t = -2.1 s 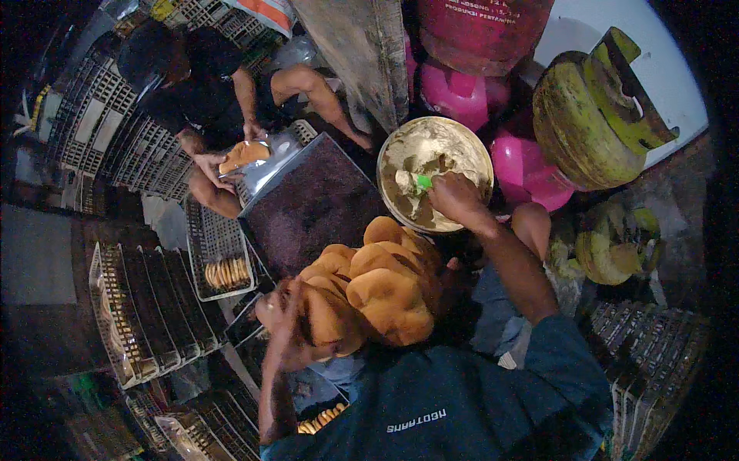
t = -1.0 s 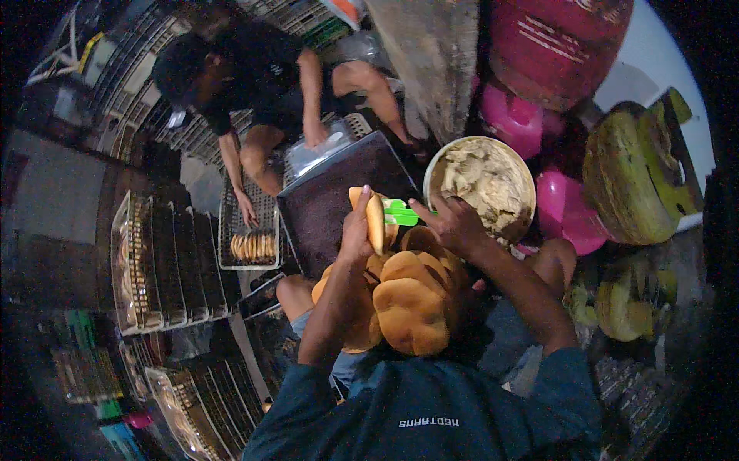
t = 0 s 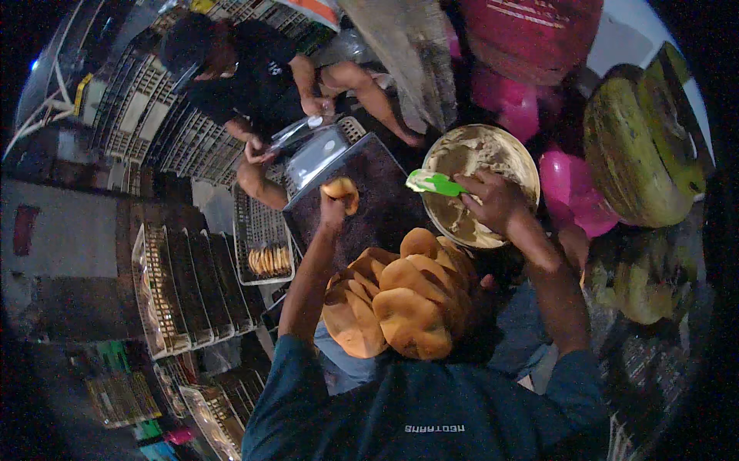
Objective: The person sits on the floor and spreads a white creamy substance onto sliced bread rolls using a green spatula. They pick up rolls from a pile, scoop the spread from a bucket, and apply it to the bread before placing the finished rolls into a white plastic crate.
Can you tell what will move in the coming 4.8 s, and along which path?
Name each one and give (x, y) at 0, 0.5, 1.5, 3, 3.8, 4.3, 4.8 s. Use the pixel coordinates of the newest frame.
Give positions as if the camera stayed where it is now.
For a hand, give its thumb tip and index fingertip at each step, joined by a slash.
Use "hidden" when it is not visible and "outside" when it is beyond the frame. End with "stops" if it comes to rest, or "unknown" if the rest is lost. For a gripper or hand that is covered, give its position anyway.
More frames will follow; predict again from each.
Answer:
green spatula: (439, 184) (453, 182) (463, 206) (424, 208) (455, 179) (504, 198) (474, 222)
sliced bread roll: (342, 194) (376, 179) (278, 231) stops
sliced bread roll: (352, 325) (352, 325) (357, 318) (339, 216) (371, 181) (281, 229) (281, 229)
left hand: (352, 197)/(345, 183) (374, 192)/(364, 182) (374, 337)/(350, 285) (330, 209)/(343, 201) (372, 180)/(367, 174) (365, 324)/(336, 287) (374, 342)/(362, 302)
right hand: (465, 199)/(457, 178) (475, 194)/(473, 182) (470, 214)/(480, 212) (453, 217)/(443, 201) (479, 191)/(479, 176) (522, 207)/(524, 204) (486, 231)/(486, 227)

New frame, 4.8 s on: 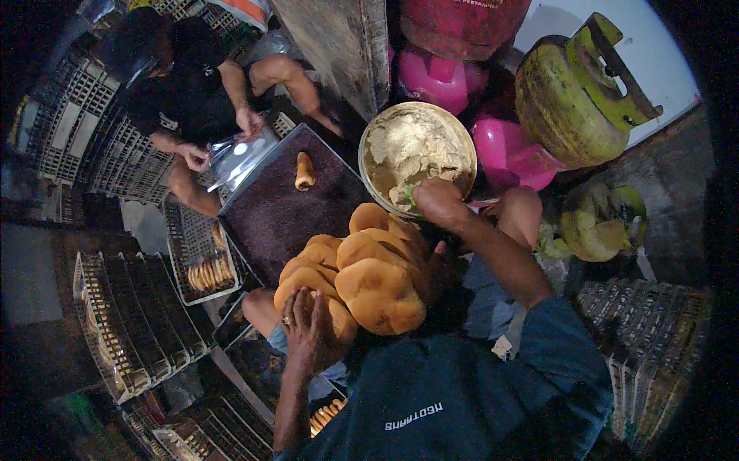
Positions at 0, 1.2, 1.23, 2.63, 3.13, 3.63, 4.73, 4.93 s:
green spatula: (412, 194) (345, 210) (343, 208) (425, 185) (399, 194) (382, 160) (337, 211) (376, 166)
sliced bread roll: (318, 309) (308, 215) (306, 214) (309, 165) (309, 165) (309, 165) (309, 165) hidden
sliced bread roll: hidden hidden hidden (312, 305) (316, 304) (268, 263) (289, 222) (271, 209)
left hand: (340, 333)/(319, 292) (285, 202)/(311, 197) (287, 204)/(310, 199) (312, 252)/(289, 213) (326, 309)/(306, 270) (277, 254)/(266, 246) (289, 210)/(296, 201) (271, 209)/(273, 201)
right hand: (426, 200)/(426, 197) (371, 207)/(355, 194) (372, 207)/(354, 195) (443, 193)/(437, 188) (410, 201)/(416, 201) (398, 178)/(393, 176) (376, 207)/(359, 186) (404, 174)/(393, 154)

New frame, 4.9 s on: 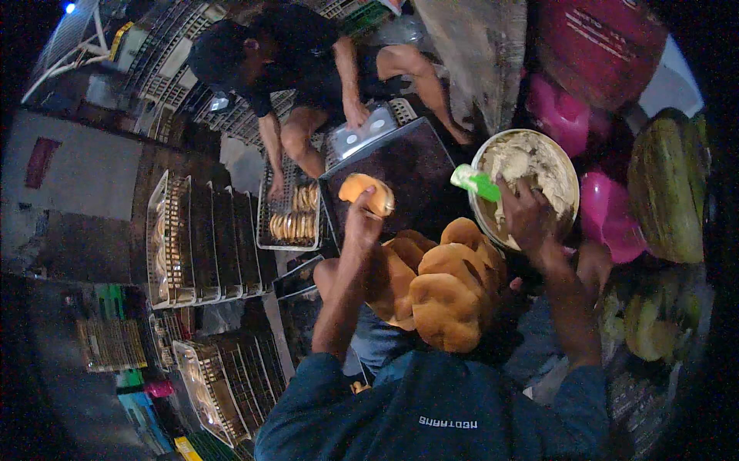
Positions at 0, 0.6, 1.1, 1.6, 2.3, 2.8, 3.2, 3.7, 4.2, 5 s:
green spatula: (478, 184) (502, 176) (504, 186) (488, 215) (459, 190) (443, 207) (479, 184) (490, 176) (509, 176) (496, 187)
sliced bread roll: (367, 194) (400, 196) (412, 163) (412, 163) (412, 163) (412, 163) (412, 163) hidden hidden hidden
sliced bread roll: (390, 294) (390, 294) (390, 294) (387, 289) (411, 221) (409, 205) (375, 193) (407, 198) (410, 170) (410, 170)
sliced bread roll: hidden hidden hidden hidden hidden hidden (385, 288) (385, 288) (385, 288) (364, 267)
left hand: (368, 193)/(371, 186) (401, 196)/(396, 186) (385, 242)/(378, 213) (407, 312)/(382, 251) (365, 189)/(399, 189) (392, 197)/(405, 190) (368, 192)/(372, 184) (411, 201)/(407, 196) (396, 215)/(389, 193) (385, 278)/(357, 248)
right hand: (502, 201)/(497, 177) (518, 191)/(517, 176) (523, 213)/(523, 205) (496, 227)/(501, 227) (478, 208)/(472, 192) (469, 218)/(459, 194) (504, 200)/(495, 181) (518, 196)/(512, 178) (522, 200)/(522, 181) (505, 196)/(510, 196)

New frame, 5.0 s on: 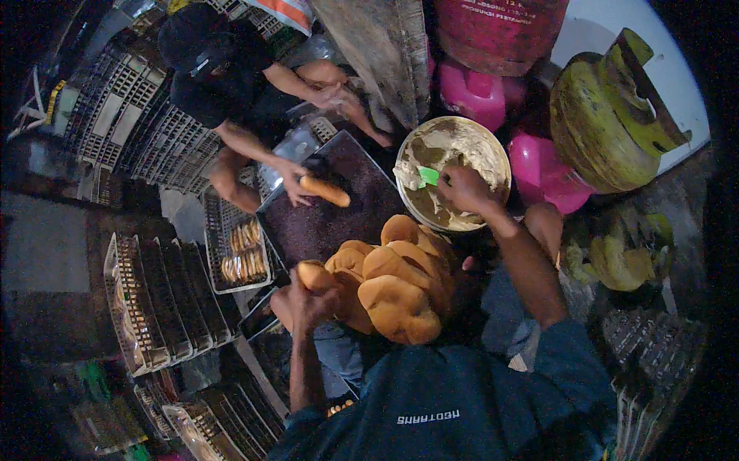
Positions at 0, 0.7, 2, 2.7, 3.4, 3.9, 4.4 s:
green spatula: (428, 176) (373, 217) (426, 165) (421, 181) (410, 178) (374, 217) (370, 223)
sliced bread roll: (318, 280) (338, 214) (345, 179) stops
sliced bread roll: hidden hidden (336, 287) (347, 278) (305, 270) (353, 238) (330, 221)
left hand: (341, 286)/(308, 264) (327, 198)/(347, 195) (345, 195)/(335, 191) (375, 309)/(347, 278) (328, 286)/(305, 258) (310, 222)/(344, 210) (335, 221)/(344, 212)
right hand: (439, 183)/(445, 182) (399, 215)/(388, 197) (449, 178)/(447, 167) (422, 196)/(425, 193) (428, 194)/(426, 187) (402, 219)/(392, 204) (398, 223)/(383, 205)

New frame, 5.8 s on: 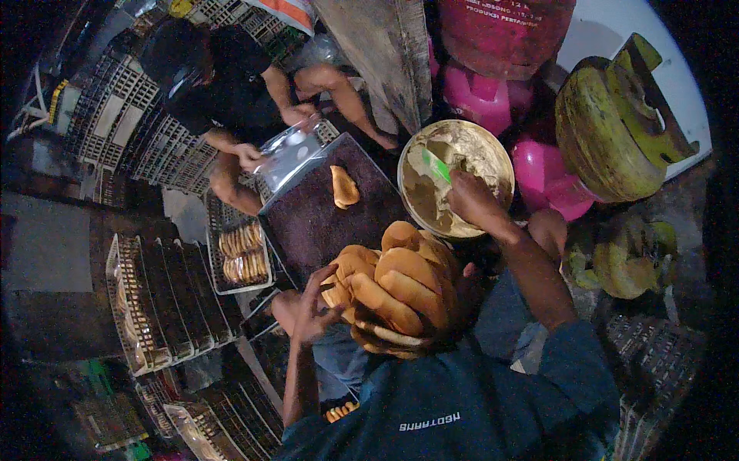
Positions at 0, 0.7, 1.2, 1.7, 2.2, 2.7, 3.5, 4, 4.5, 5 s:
green spatula: (439, 167) (429, 168) (388, 207) (378, 224) (402, 193) (413, 192) (427, 195) (423, 174) (377, 228) (393, 223)
sliced bread roll: (342, 282) (342, 282) (353, 241) (343, 235) (301, 223) (339, 206) (247, 167) stops
sliced bread roll: hidden hidden hidden hidden (348, 287) (348, 287) (347, 277) (317, 272) (356, 243) (336, 233)
left hand: (350, 304)/(337, 268) (405, 325)/(397, 251) (323, 214)/(355, 214) (339, 226)/(359, 222) (309, 220)/(310, 209) (346, 206)/(338, 200) (378, 299)/(353, 255) (341, 277)/(318, 253) (320, 218)/(348, 210) (348, 225)/(360, 221)
right hand: (452, 195)/(452, 185) (433, 181)/(432, 178) (409, 217)/(403, 203) (402, 226)/(388, 210) (432, 202)/(418, 187) (439, 199)/(432, 183) (435, 215)/(440, 214) (422, 191)/(424, 188) (403, 228)/(392, 216) (423, 219)/(405, 205)

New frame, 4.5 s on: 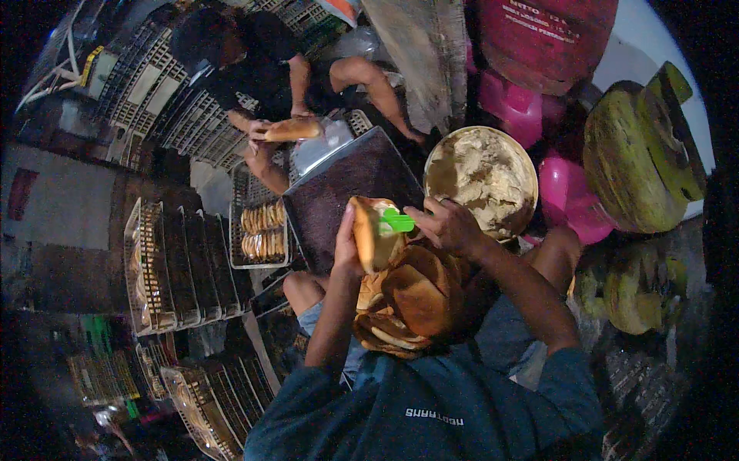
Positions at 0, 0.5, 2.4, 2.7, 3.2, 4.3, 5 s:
green spatula: (397, 221) (414, 220) (488, 208) (498, 218) (482, 214) (488, 242) (417, 213)
sliced bread roll: (375, 233) (357, 221) (375, 165) (381, 190) (379, 175) (305, 148) hidden
sliced bread roll: hidden (368, 281) (368, 281) (368, 281) (368, 281) (326, 264) (332, 251)
left hand: (344, 204)/(372, 200) (370, 214)/(382, 212) (373, 159)/(376, 160) (382, 181)/(383, 188) (394, 197)/(382, 187) (336, 246)/(332, 238) (309, 247)/(337, 222)
right hand: (423, 225)/(414, 212) (444, 220)/(428, 203) (484, 216)/(483, 202) (491, 223)/(489, 206) (483, 222)/(483, 206) (495, 250)/(501, 251) (424, 220)/(428, 229)

